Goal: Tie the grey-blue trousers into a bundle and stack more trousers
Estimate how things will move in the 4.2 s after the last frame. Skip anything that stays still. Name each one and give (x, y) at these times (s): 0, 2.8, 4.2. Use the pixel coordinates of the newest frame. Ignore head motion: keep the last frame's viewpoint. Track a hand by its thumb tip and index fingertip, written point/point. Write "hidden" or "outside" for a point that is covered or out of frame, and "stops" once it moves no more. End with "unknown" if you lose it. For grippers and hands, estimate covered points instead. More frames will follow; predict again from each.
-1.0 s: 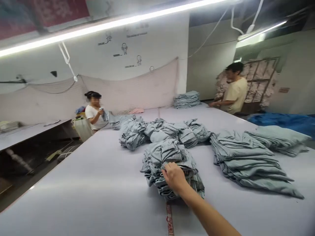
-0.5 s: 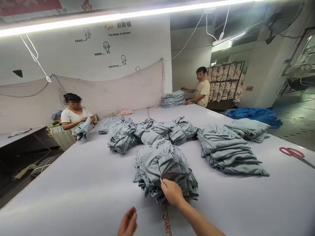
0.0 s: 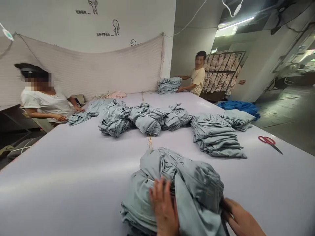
bundle of grey-blue trousers: (172, 193) outside (105, 221)
left hand: (173, 198)/(169, 182) outside (96, 223)/(103, 217)
right hand: (224, 206)/(216, 203) outside (106, 204)/(102, 199)

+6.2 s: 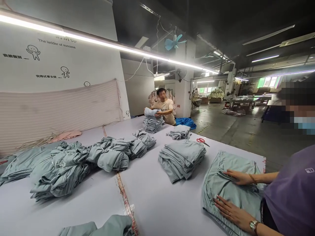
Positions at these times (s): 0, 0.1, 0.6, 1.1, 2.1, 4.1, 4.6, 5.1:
bundle of grey-blue trousers: (101, 228) (101, 228) outside outside outside outside outside outside

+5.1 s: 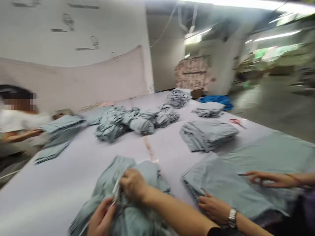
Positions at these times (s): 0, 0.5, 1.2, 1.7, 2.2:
bundle of grey-blue trousers: (123, 197) (119, 235) (117, 225) (113, 219) (114, 219)
white cloth tie strip: (117, 187) (107, 223) (104, 208) (100, 203) (107, 199)
left hand: (116, 205)/(116, 204) (109, 226)/(113, 222) (102, 214)/(105, 213) (101, 203)/(106, 210) (105, 202)/(107, 214)
right hand: (123, 187)/(123, 189) outside (116, 199)/(119, 204) (101, 191)/(101, 205) (110, 183)/(113, 194)

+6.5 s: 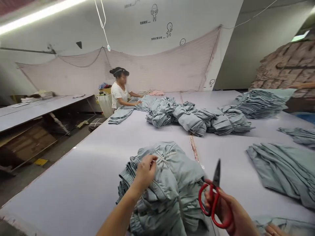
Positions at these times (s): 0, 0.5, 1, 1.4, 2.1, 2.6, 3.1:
bundle of grey-blue trousers: (162, 189) (162, 180) (161, 177) (160, 177) (155, 175) (153, 174) (151, 173)
red-handled scissors: (215, 197) (171, 186) (170, 183) (162, 181) (155, 172) (154, 168) (151, 173)
white cloth tie strip: (161, 157) (160, 161) (160, 159) (161, 158) (156, 157) (152, 158) (150, 161)
left hand: (155, 164)/(159, 161) (157, 165)/(159, 160) (156, 160)/(156, 160) (155, 160)/(156, 160) (153, 161)/(152, 163) (151, 160)/(151, 164) (149, 164)/(148, 169)
right hand: (220, 189)/(209, 181) (171, 180)/(169, 184) (170, 176)/(167, 192) (161, 177)/(163, 189) (154, 167)/(156, 175) (152, 165)/(155, 173) (147, 172)/(152, 177)

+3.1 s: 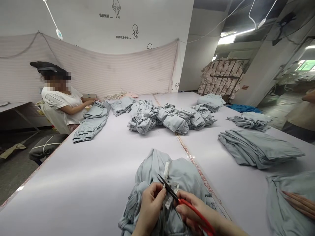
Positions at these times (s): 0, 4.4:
bundle of grey-blue trousers: (165, 197) (165, 229)
red-handled scissors: (183, 205) (121, 165)
right hand: (174, 203)/(177, 204) (123, 177)/(128, 169)

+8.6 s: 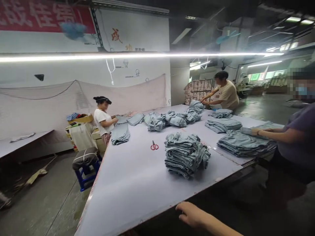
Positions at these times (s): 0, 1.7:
red-handled scissors: (154, 146) (168, 116)
right hand: (182, 218)/(175, 211) (170, 126)/(168, 123)

